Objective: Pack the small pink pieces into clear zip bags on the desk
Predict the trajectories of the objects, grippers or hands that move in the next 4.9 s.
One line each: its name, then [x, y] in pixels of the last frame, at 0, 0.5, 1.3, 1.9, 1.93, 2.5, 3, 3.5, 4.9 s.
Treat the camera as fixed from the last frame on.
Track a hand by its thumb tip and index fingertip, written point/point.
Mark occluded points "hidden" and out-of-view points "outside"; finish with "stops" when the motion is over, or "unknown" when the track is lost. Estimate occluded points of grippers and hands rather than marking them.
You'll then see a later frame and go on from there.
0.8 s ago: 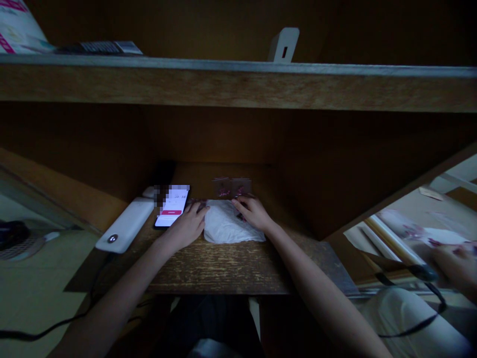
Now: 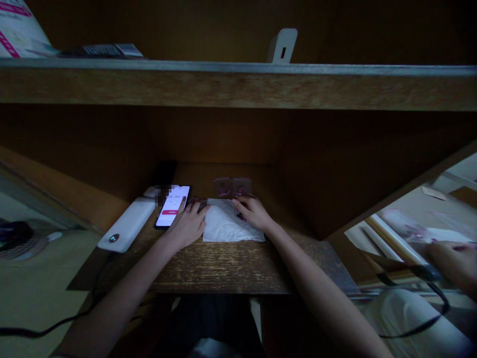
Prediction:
left hand: [203, 218]/[211, 208] [201, 229]/[204, 215] [204, 237]/[202, 223] [208, 244]/[199, 227] [208, 244]/[199, 227] [219, 205]/[218, 199] [240, 194]/[241, 190] [238, 189]/[239, 191] [232, 192]/[234, 197]
right hand: [233, 201]/[236, 212] [233, 201]/[237, 212] [197, 210]/[193, 206] [186, 214]/[188, 209] [186, 215]/[187, 209] [224, 182]/[221, 181] [257, 182]/[253, 182] [256, 183]/[253, 183] [233, 197]/[234, 199]

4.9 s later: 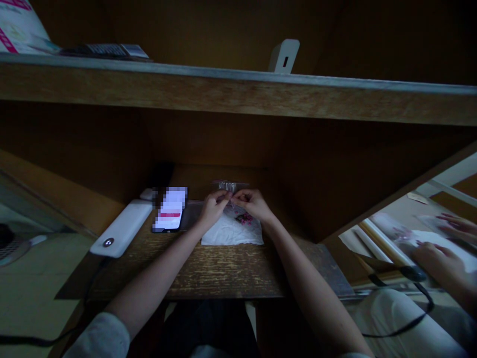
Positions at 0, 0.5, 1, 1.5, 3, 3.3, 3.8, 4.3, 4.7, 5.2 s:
clear zip bag: [227, 192] [229, 194] [230, 194] [232, 188] [232, 195] [232, 196] [234, 196] [238, 201] [203, 200] [197, 207]
left hand: [231, 195]/[233, 200] [227, 199]/[228, 197] [226, 194]/[226, 199] [222, 187]/[221, 182] [228, 194]/[229, 193] [226, 194]/[227, 189] [230, 198]/[231, 197] [229, 218]/[235, 215] [203, 206]/[210, 207] [206, 218]/[207, 217]
right hand: [232, 200]/[233, 202] [234, 201]/[233, 203] [240, 194]/[236, 193] [243, 188]/[235, 184] [242, 187]/[244, 193] [242, 187]/[245, 194] [243, 187]/[248, 192] unknown

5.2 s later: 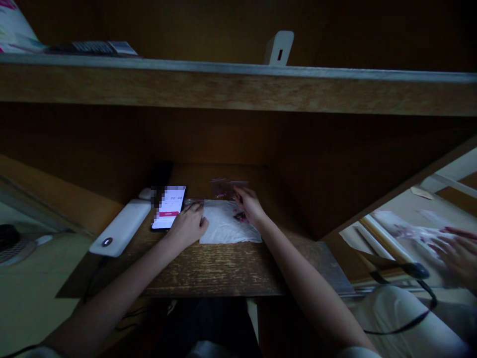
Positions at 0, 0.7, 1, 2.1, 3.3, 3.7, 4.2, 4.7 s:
left hand: [204, 217]/[206, 215] [197, 216]/[205, 207] [200, 216]/[205, 208] [202, 219]/[202, 208] [211, 199]/[212, 192] [224, 193]/[224, 192] [222, 192]/[222, 194] [215, 181]/[215, 182]
right hand: [234, 186]/[240, 199] [218, 204]/[225, 215] [217, 205]/[225, 216] [214, 211]/[222, 219] [216, 214]/[221, 215] [244, 182]/[240, 194] [276, 169]/[269, 181] [279, 158]/[272, 170]

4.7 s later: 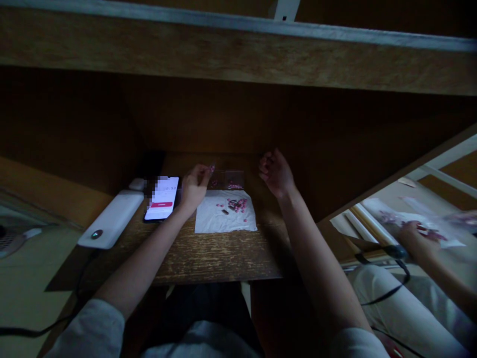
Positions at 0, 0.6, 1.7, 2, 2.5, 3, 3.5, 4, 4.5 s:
clear zip bag: [211, 178] [215, 166] [221, 183] [220, 182] [222, 182] [218, 176] [221, 178] [223, 178] [227, 184]
left hand: [209, 170]/[209, 171] [205, 167]/[203, 168] [226, 185]/[224, 182] [224, 185]/[223, 185] [216, 184]/[217, 182] [206, 170]/[207, 171] [211, 171]/[211, 175] [206, 173]/[205, 166] [219, 186]/[223, 177]
right hand: [275, 146]/[267, 158] [244, 163]/[243, 167] [223, 189]/[227, 194] [223, 190]/[225, 195] [230, 184]/[232, 186] [231, 181]/[227, 173] [230, 179]/[231, 184] [239, 174]/[229, 177] [240, 176]/[235, 180]

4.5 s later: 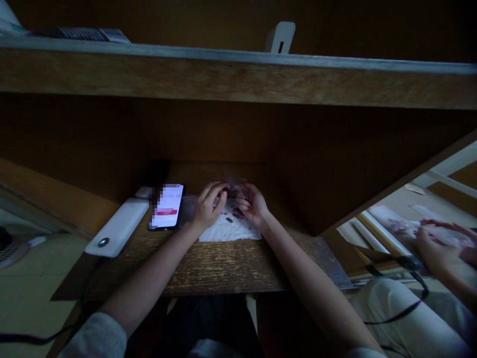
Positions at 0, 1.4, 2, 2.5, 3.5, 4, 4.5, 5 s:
clear zip bag: [232, 192] [232, 194] [233, 195] [226, 198] [196, 197] [192, 201] [193, 208] [194, 201]
left hand: [224, 194]/[228, 185] [224, 193]/[226, 190] [225, 197]/[228, 197] [216, 192]/[217, 195] [203, 209]/[205, 209] [209, 217]/[203, 216] [194, 210]/[188, 202] [199, 210]/[199, 203]
right hand: [244, 184]/[239, 188] [240, 186]/[239, 190] [237, 185]/[242, 196] [231, 192]/[239, 203] [222, 205]/[225, 210] [223, 207]/[226, 208] [224, 204]/[226, 202] [249, 231]/[246, 228]

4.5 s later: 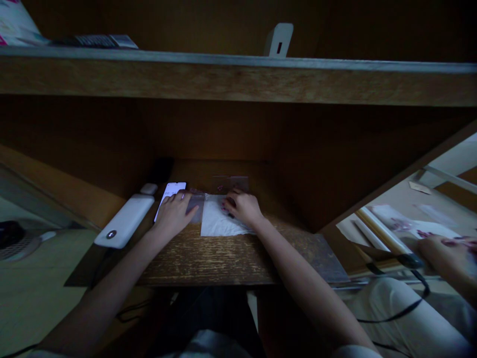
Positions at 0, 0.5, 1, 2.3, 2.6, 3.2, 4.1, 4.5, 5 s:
left hand: [196, 205]/[191, 198] [201, 206]/[201, 200] [186, 194]/[182, 189] [188, 195]/[178, 178] [203, 188]/[206, 177] [213, 198]/[211, 192] [239, 191]/[236, 182] [237, 181]/[238, 182] [216, 177]/[214, 176]
right hand: [225, 200]/[227, 199] [249, 226]/[246, 224] [250, 224]/[244, 225] [245, 178]/[243, 177] [252, 181]/[250, 179] [247, 185]/[246, 184] [247, 185]/[245, 181] [246, 176]/[248, 172] [237, 183]/[234, 185]

